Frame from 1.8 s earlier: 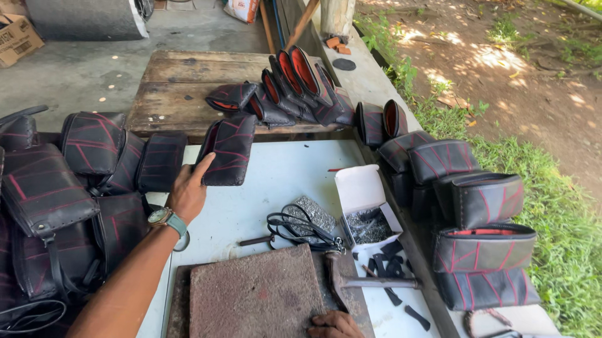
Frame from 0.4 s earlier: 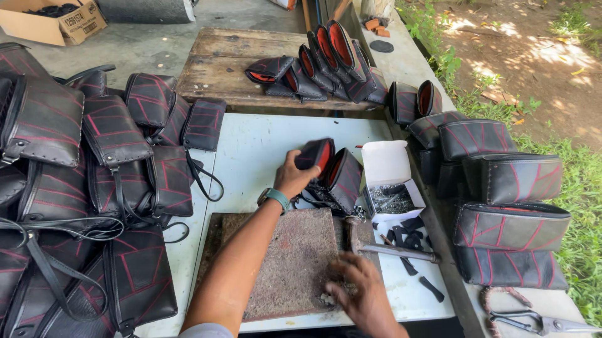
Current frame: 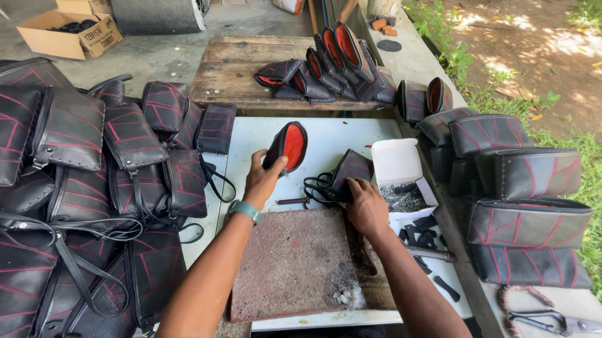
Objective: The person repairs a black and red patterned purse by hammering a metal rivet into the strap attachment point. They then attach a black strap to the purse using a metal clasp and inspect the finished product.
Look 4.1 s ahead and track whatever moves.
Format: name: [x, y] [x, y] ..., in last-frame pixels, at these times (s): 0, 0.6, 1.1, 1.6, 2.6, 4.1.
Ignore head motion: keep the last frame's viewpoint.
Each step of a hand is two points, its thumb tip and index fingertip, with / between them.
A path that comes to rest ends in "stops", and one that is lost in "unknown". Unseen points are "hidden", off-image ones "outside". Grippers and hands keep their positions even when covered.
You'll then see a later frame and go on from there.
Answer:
black purse with red pattern: [286, 148] [286, 203] [260, 264] [246, 260] [245, 270] [273, 250]
gray pen with black cap: hidden hidden hidden [387, 186] [396, 175] [404, 192]
left hand: [285, 159]/[267, 151] [284, 251]/[249, 200] [255, 246]/[257, 223] [236, 241]/[235, 226] [240, 252]/[237, 236] [260, 257]/[249, 254]
right hand: [350, 202]/[348, 176] [303, 233]/[305, 211] [263, 300]/[259, 282] [405, 196]/[397, 189] [402, 183]/[398, 171] [379, 195]/[380, 190]

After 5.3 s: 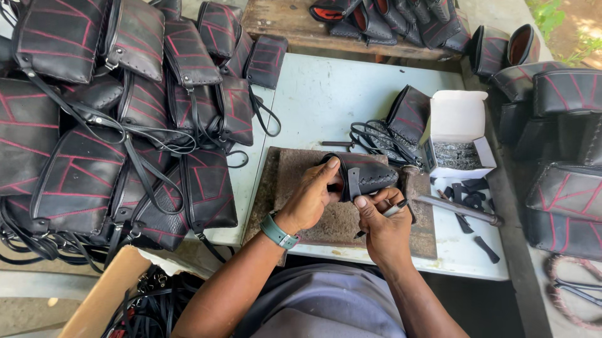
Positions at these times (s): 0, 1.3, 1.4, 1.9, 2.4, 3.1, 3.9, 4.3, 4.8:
black purse with red pattern: [362, 176] [366, 175] [367, 176] [362, 175] [352, 173] [355, 170] [377, 166] [373, 165] [369, 168]
gray pen with black cap: [386, 215] [447, 218] [457, 222] [446, 199] [419, 215] [439, 232] [436, 232] [429, 235] [433, 238]
small black leather tab: [354, 182] [358, 184] [360, 185] [360, 186] [366, 189] [376, 194] [384, 178] [379, 180] [379, 182]
left hand: [333, 160]/[356, 167] [359, 178]/[359, 172] [360, 179]/[360, 173] [361, 181]/[361, 175] [366, 190]/[366, 183] [377, 192]/[374, 185] [387, 178]/[384, 175] [381, 175]/[379, 168] [381, 175]/[378, 171]
right hand: [362, 200]/[377, 199] [480, 199]/[432, 199] [505, 202]/[443, 204] [412, 199]/[418, 191] [382, 198]/[389, 193] [393, 202]/[401, 198] [398, 217]/[405, 210] [396, 212]/[400, 207] [395, 211]/[403, 207]

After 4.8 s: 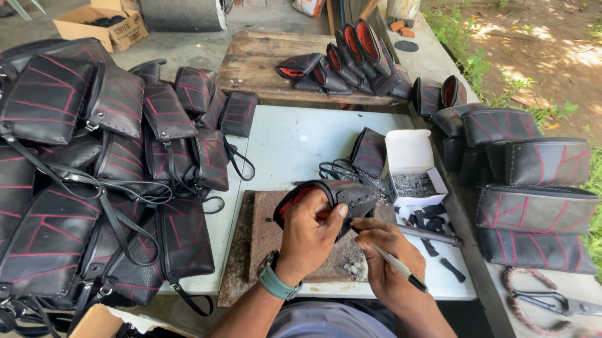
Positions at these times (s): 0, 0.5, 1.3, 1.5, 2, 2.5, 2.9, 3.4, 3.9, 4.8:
black purse with red pattern: [334, 202] [335, 200] [328, 213] [329, 219] [327, 220] [329, 213] [321, 214] [326, 216] [327, 233] [303, 247]
gray pen with black cap: [395, 263] [393, 260] [394, 254] [386, 254] [367, 225] [413, 157] [415, 171] stops
small black leather tab: [344, 214] [344, 213] [346, 230] [342, 234] hidden hidden hidden hidden hidden hidden
thin metal hole punch: hidden hidden hidden hidden hidden hidden hidden hidden [337, 214] [298, 193]
left hand: [345, 208]/[342, 204] [347, 209]/[337, 215] [348, 228]/[345, 227] [344, 230]/[338, 233] [345, 234]/[342, 230] [334, 218]/[328, 225] [316, 216]/[318, 217] [329, 234]/[326, 216] [321, 215]/[331, 221] [298, 212]/[308, 221]
right hand: [360, 240]/[366, 236] [362, 241]/[367, 236] [359, 235]/[366, 232] [356, 235]/[358, 231] [357, 233]/[361, 220] [406, 188]/[411, 186] [418, 187]/[424, 181] [409, 202]/[413, 201] [337, 191]/[338, 187] [343, 271]/[318, 252]

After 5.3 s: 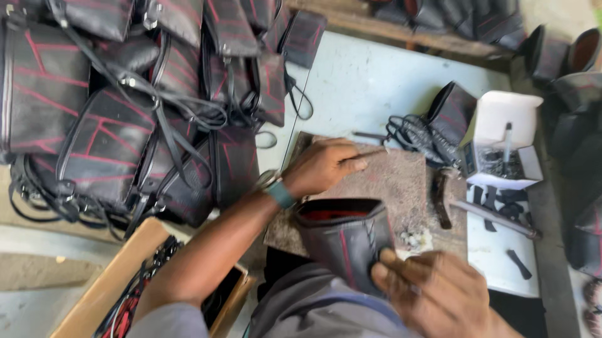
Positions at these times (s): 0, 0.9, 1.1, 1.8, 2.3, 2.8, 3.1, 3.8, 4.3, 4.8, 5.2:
black purse with red pattern: [348, 239] [288, 249] [288, 255] [288, 255] [287, 254] [289, 256] [291, 256] [301, 254] [307, 253] stops
thin metal hole punch: [370, 155] [319, 199] [315, 180] [298, 179] [279, 198] [281, 214] [283, 218] [295, 230] [295, 227] [296, 224] [296, 232]
claw hammer with metal handle: [472, 208] [472, 208] [472, 208] [472, 208] [472, 208] [472, 208] [472, 208] [480, 196] [345, 229] [345, 211] [412, 194]
left hand: [359, 169]/[354, 168] [310, 203]/[317, 194] [307, 191]/[309, 183] [301, 190]/[298, 188] [294, 213]/[286, 210] [292, 230]/[285, 223] [292, 231]/[285, 226] [296, 242]/[292, 232] [301, 240]/[298, 231] [300, 237]/[297, 233] [297, 240]/[295, 234]
right hand: [375, 276]/[377, 268] [294, 283]/[282, 258] [306, 289]/[291, 256] [304, 280]/[293, 248] [302, 280]/[294, 248] [299, 276]/[293, 247] [312, 277]/[300, 245] [479, 209]/[489, 214] [357, 216]/[349, 202] [375, 212]/[371, 207] [401, 197]/[389, 172]

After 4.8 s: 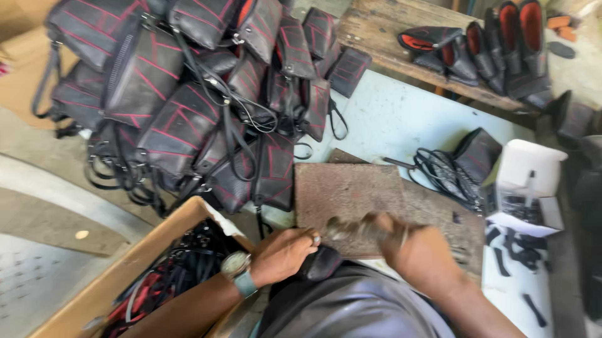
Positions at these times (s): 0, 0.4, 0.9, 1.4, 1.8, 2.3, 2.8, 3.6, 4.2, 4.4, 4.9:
black purse with red pattern: [322, 263] [323, 264] [314, 266] [294, 270] [288, 272] [285, 277] [282, 280] [272, 266] [282, 279] [280, 279] [279, 276]
thin metal hole punch: [315, 238] [316, 245] [311, 238] [304, 203] [303, 201] [298, 201] [290, 195] [275, 224] [287, 265] [286, 264] [284, 217]
claw hammer with metal handle: [367, 231] [430, 226] [419, 226] stops
left hand: [318, 251]/[315, 247] [316, 253]/[314, 247] [312, 248]/[309, 242] [312, 216]/[301, 212] [314, 205]/[307, 205] [309, 201]/[305, 202] [297, 196]/[299, 199] [275, 233]/[271, 236] [284, 288]/[265, 264] [290, 268]/[274, 261] [296, 228]/[279, 233]
right hand: [393, 237]/[390, 232] [418, 229]/[409, 204] [379, 263]/[376, 233] [311, 293]/[309, 263] [318, 271]/[297, 255] [307, 279]/[306, 273] [294, 282]/[298, 276] [284, 289]/[276, 278] [300, 271]/[290, 257] [295, 283]/[292, 242] [294, 296]/[286, 264]

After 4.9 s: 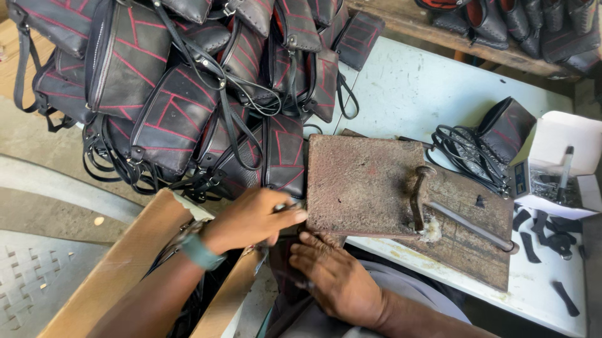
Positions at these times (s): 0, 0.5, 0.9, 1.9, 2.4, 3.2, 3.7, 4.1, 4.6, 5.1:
black purse with red pattern: [290, 268] [316, 251] [304, 238] [298, 238] [307, 245] [314, 247] [316, 246] [322, 250] [324, 250] [326, 253]
thin metal hole punch: [292, 207] [321, 199] [313, 204] [320, 175] [307, 192] [311, 208] [317, 217] [318, 222] [323, 225] [326, 231]
claw hammer with metal handle: [447, 211] [447, 211] [447, 211] [447, 211] [447, 211] [447, 211] [430, 216] [441, 197] [451, 180] outside
left hand: [304, 219]/[288, 223] [328, 210]/[333, 178] [319, 214]/[325, 181] [323, 189]/[319, 184] [319, 206]/[309, 202] [319, 225]/[315, 219] [322, 230]/[317, 225] [327, 234]/[323, 230] [328, 236]/[324, 231] [328, 240]/[323, 233]
right hand: [307, 287]/[296, 255] [339, 275]/[320, 248] [314, 268]/[296, 246] [312, 261]/[302, 237] [324, 264]/[322, 245] [326, 267]/[325, 243] [410, 239]/[422, 212] [437, 214]/[446, 205] [444, 204]/[452, 183] outside

